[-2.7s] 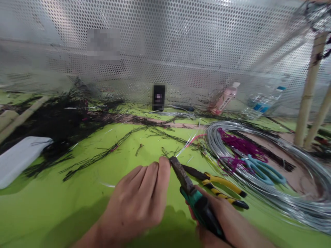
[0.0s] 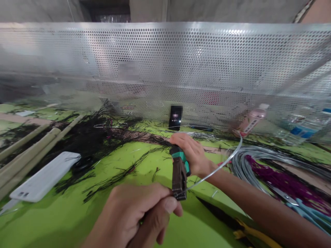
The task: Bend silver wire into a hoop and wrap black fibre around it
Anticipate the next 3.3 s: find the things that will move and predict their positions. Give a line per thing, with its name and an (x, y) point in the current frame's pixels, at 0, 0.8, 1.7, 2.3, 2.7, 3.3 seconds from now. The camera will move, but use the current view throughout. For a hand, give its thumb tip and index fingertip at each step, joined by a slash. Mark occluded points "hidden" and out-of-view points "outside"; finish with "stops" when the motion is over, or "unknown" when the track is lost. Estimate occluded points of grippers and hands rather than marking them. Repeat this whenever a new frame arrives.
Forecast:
silver wire hoop: (195, 185) (188, 167) (197, 173) (197, 183) (195, 175) (207, 182)
green-handled pliers: (179, 169) (185, 180) (198, 196) (194, 193) (195, 195) (220, 242)
right hand: (174, 159)/(168, 142) (185, 184)/(174, 167) (196, 205)/(187, 184) (195, 199)/(185, 177) (197, 203)/(187, 185) outside

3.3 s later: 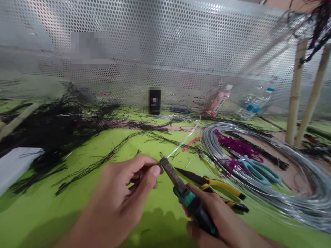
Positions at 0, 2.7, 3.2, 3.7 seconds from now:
silver wire hoop: (175, 151) hidden (189, 188) (181, 187)
green-handled pliers: (187, 196) (253, 169) stops
right hand: (193, 221)/(188, 217) (185, 112)/(179, 124) (232, 91)/(228, 94) (220, 128)/(219, 134)

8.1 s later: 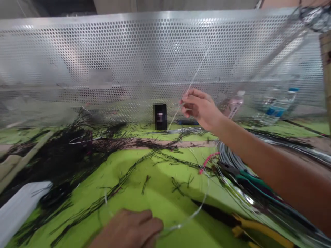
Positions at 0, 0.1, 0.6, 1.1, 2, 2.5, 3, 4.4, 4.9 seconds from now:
silver wire hoop: (181, 225) (183, 218) (178, 209) (171, 200) (198, 214) (205, 216) (207, 213) (205, 225) (204, 223)
thin straight wire piece: (188, 91) (200, 106) (224, 200) (204, 223) (193, 222) (194, 226) (194, 227) (189, 235) (190, 238)
left hand: (156, 227)/(156, 240) (155, 224)/(161, 232) (153, 216)/(158, 218) (145, 210)/(155, 210) (183, 224)/(178, 225) (191, 231)/(192, 229) (196, 229)/(193, 230) (191, 231)/(188, 238) (191, 231)/(190, 235)
right hand: (181, 98)/(186, 100) (195, 109)/(200, 112) (220, 186)/(220, 188) outside outside/(196, 241) outside/(195, 240) outside/(198, 247) outside outside

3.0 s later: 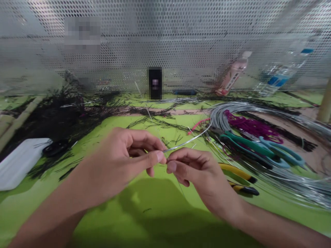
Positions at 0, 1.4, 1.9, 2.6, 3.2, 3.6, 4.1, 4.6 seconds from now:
silver wire hoop: (178, 147) (176, 155) (176, 154) (173, 161) (172, 159) (166, 158) (162, 147) (159, 118)
thin straight wire piece: hidden hidden hidden hidden hidden hidden (188, 143) (180, 168)
left hand: (167, 156)/(166, 158) (163, 158)/(161, 164) (164, 158)/(164, 164) (151, 148)/(163, 155) (158, 153)/(167, 162) (139, 168)/(148, 154) (135, 154)/(141, 153) (128, 134)/(136, 133)
right hand: (165, 165)/(167, 167) (160, 173)/(161, 172) (161, 174)/(161, 175) (162, 179)/(162, 177) (162, 177)/(164, 178) (179, 159)/(180, 161) (200, 141)/(201, 148) (173, 170)/(173, 175)

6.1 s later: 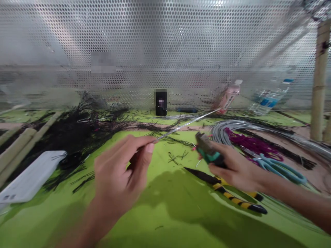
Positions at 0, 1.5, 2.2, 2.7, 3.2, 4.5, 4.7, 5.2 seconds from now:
silver wire hoop: (175, 130) (173, 146) (171, 142) (174, 144) (171, 143) (197, 151) (199, 150) (196, 149)
green-handled pliers: hidden (152, 141) (151, 141) (153, 139) (150, 136) (210, 191) (209, 192) (214, 188)
left hand: (151, 146)/(157, 146) (145, 157)/(151, 158) (143, 154)/(148, 154) (145, 155)/(152, 157) (143, 155)/(149, 157) (182, 170)/(187, 167) (183, 169)/(188, 166) (178, 161)/(183, 153)

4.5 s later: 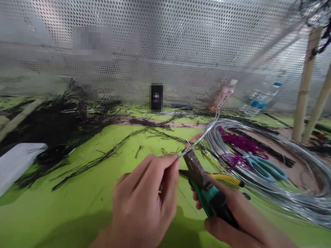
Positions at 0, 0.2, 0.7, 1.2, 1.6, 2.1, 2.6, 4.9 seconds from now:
silver wire hoop: (192, 146) (193, 145) (191, 144) (182, 63) (168, 76) (155, 79) (155, 85) (154, 83)
green-handled pliers: (206, 189) (205, 190) (211, 186) (189, 125) (157, 100) (141, 84) (141, 88) (135, 88)
left hand: (175, 166)/(181, 163) (176, 165)/(182, 163) (171, 156)/(178, 148) (143, 75)/(157, 69) (130, 69)/(134, 76) (124, 77)/(127, 77) (127, 81)/(131, 78) (117, 70)/(123, 71)
right hand: (210, 214)/(193, 188) (210, 218)/(196, 202) (212, 207)/(199, 178) (186, 139)/(183, 129) (149, 107)/(149, 89) (132, 93)/(131, 74) (130, 92)/(128, 73) (115, 83)/(117, 77)

